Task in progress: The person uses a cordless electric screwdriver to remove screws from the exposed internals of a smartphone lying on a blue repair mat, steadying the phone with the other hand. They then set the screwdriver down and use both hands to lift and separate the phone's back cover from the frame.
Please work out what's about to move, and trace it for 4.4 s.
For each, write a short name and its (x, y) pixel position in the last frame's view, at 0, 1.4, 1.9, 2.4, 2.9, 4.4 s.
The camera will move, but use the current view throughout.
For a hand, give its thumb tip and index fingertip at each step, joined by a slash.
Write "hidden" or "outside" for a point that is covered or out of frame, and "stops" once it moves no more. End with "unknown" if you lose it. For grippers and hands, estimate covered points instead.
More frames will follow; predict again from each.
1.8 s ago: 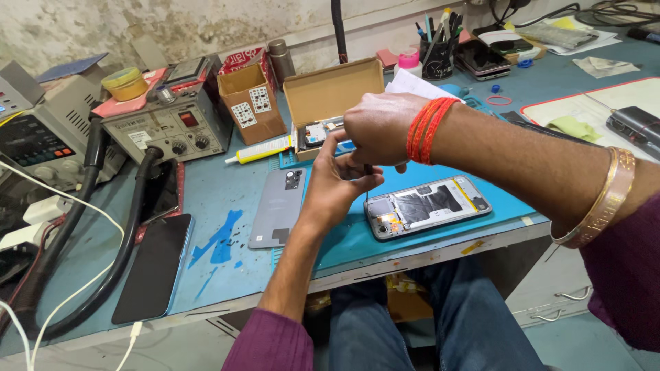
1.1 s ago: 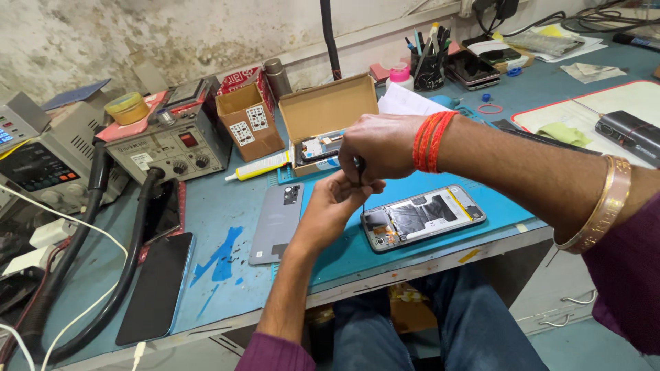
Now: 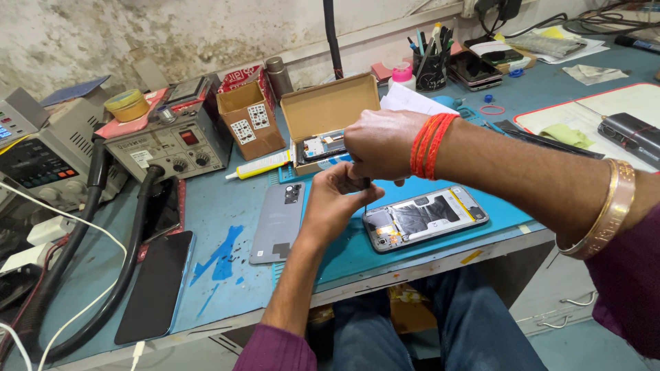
left hand: (381, 192)/(371, 180) (353, 227)/(351, 220) (352, 235)/(349, 229) (372, 200)/(359, 167) (372, 201)/(355, 155) (382, 198)/(360, 154)
right hand: (365, 167)/(385, 175) (369, 175)/(371, 177) (365, 181)/(373, 179) (359, 187)/(365, 185) (359, 189)/(364, 194) (363, 179)/(381, 185)

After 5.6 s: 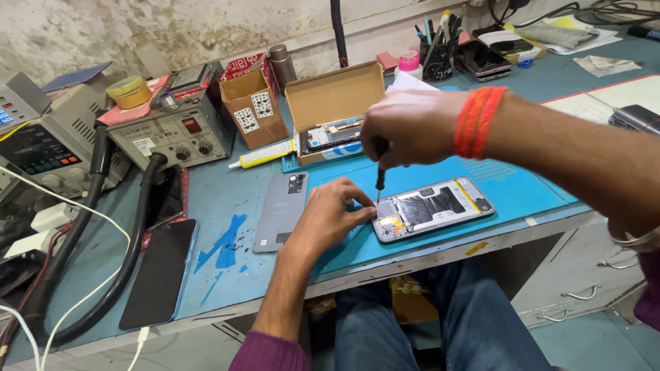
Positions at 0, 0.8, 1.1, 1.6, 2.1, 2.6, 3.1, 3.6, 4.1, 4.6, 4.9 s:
black-handled screwdriver: (382, 165) (467, 150) (459, 166) (454, 172) stops
smartphone with exposed internals: (432, 209) (432, 209) (432, 209) (426, 210) (433, 208) (409, 188) (383, 205) (381, 205) (391, 196) (395, 198) (396, 201)
left hand: (373, 214)/(371, 207) (370, 210)/(361, 204) (351, 227)/(351, 218) (352, 222)/(359, 216) (349, 220)/(361, 211) (334, 205)/(339, 184) (322, 195)/(331, 184) (325, 197)/(334, 187) (324, 212)/(339, 197) (334, 210)/(341, 202) (313, 208)/(321, 207)
right hand: (387, 165)/(384, 160) (473, 151)/(471, 142) (472, 167)/(472, 158) (444, 223)/(429, 175) (444, 231)/(426, 177) (429, 187)/(415, 170) (415, 206)/(379, 205) (412, 211)/(378, 208) (411, 199)/(389, 184) (417, 202)/(396, 185) (416, 206)/(398, 185)

